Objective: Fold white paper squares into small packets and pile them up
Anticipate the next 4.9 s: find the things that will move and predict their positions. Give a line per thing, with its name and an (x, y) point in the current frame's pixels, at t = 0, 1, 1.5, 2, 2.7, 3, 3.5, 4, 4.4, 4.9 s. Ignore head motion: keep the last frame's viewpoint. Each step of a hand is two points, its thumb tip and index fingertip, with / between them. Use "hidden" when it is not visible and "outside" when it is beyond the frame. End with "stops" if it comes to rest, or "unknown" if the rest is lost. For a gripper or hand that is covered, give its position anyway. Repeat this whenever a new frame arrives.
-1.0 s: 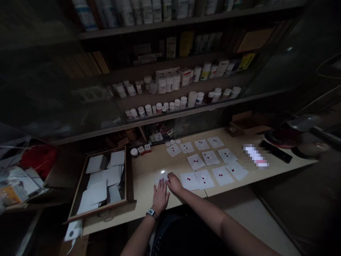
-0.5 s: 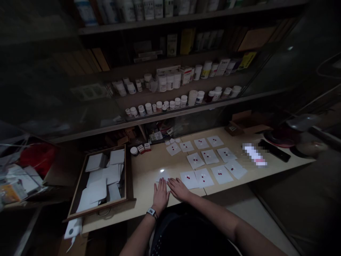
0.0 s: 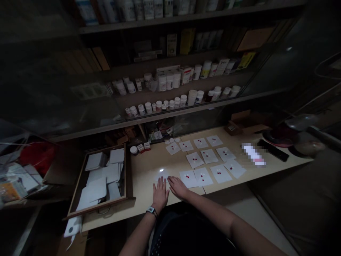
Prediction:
white paper square: (166, 182) (164, 180) (163, 179) (164, 179) (163, 175) stops
left hand: (166, 190)/(166, 179) (161, 187)/(164, 178) (164, 188)/(166, 187) (163, 185)/(165, 186) (161, 179)/(161, 173) (160, 178)/(160, 174) (161, 179)/(161, 175) (163, 179)/(161, 175) (163, 179)/(163, 179) (162, 182)/(165, 176)
right hand: (170, 187)/(166, 179) (170, 186)/(165, 182) (170, 186)/(165, 183) (170, 186)/(165, 181) (165, 179)/(165, 180) (165, 178)/(165, 179) (164, 181)/(164, 180) (164, 180)/(165, 179) (165, 178)/(166, 179) (166, 177)/(165, 177)

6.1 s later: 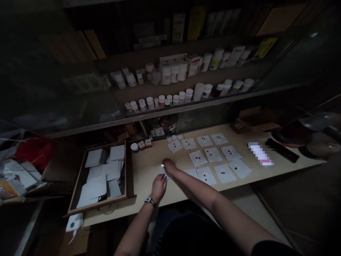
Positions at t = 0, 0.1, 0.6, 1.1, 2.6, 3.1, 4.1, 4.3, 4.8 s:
white paper square: (167, 175) (166, 175) (166, 175) (166, 175) (165, 175) (165, 177) (166, 178) (167, 178) (169, 182)
left hand: (165, 180)/(168, 178) (166, 179)/(168, 179) (165, 179)/(169, 178) (165, 179)/(168, 179) (163, 176)/(166, 177) (161, 174)/(163, 174) (166, 183)/(167, 179) (166, 186)/(168, 180) (169, 193)/(171, 183)
right hand: (165, 167)/(162, 166) (165, 167)/(163, 166) (165, 167)/(163, 167) (164, 168)/(162, 168) (166, 172)/(164, 171) (166, 175)/(164, 175) (170, 185)/(166, 181) (171, 186)/(166, 179) (171, 189)/(168, 177)

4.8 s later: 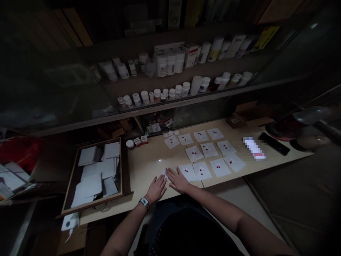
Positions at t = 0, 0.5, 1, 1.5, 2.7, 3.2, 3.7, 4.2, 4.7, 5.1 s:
right hand: (169, 185)/(165, 173) (167, 172)/(165, 169) (164, 175)/(162, 172) (162, 174)/(162, 174) (164, 176)/(163, 176) (163, 175)/(162, 175) (164, 175)/(163, 176) (167, 179)/(164, 177) (170, 182)/(163, 176) (168, 185)/(164, 174)

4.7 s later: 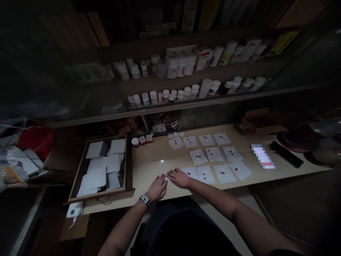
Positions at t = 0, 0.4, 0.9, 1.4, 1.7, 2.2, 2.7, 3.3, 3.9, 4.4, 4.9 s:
left hand: (165, 189)/(168, 181) (168, 191)/(169, 181) (169, 188)/(170, 180) (168, 188)/(169, 180) (169, 188)/(169, 179) (165, 178)/(165, 176) (164, 177)/(164, 177) (164, 178)/(165, 176) (164, 178)/(165, 176) (167, 183)/(169, 177) (168, 184)/(169, 177)
right hand: (171, 182)/(165, 176) (169, 185)/(166, 174) (169, 173)/(168, 172) (169, 169)/(168, 169) (170, 184)/(165, 177) (171, 185)/(165, 175) (172, 175)/(168, 170) (168, 170)/(167, 171) (168, 175)/(166, 172) (168, 172)/(165, 171) (167, 172)/(166, 171)

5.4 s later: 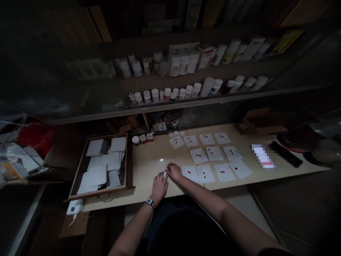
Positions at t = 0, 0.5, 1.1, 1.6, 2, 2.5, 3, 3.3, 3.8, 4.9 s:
left hand: (167, 183)/(168, 174) (168, 186)/(169, 176) (169, 186)/(169, 176) (169, 185)/(169, 175) (169, 185)/(169, 177) (169, 187)/(170, 178) (166, 186)/(168, 176) (160, 183)/(166, 175) (165, 180)/(165, 178) (165, 172)/(166, 171)
right hand: (166, 170)/(167, 170) (165, 172)/(167, 172) (165, 171)/(166, 171) (168, 171)/(168, 171) (168, 177)/(167, 176) (168, 178)/(166, 174) (167, 176)/(167, 175) (167, 177)/(162, 172) (170, 176)/(167, 174) (169, 171)/(167, 170)

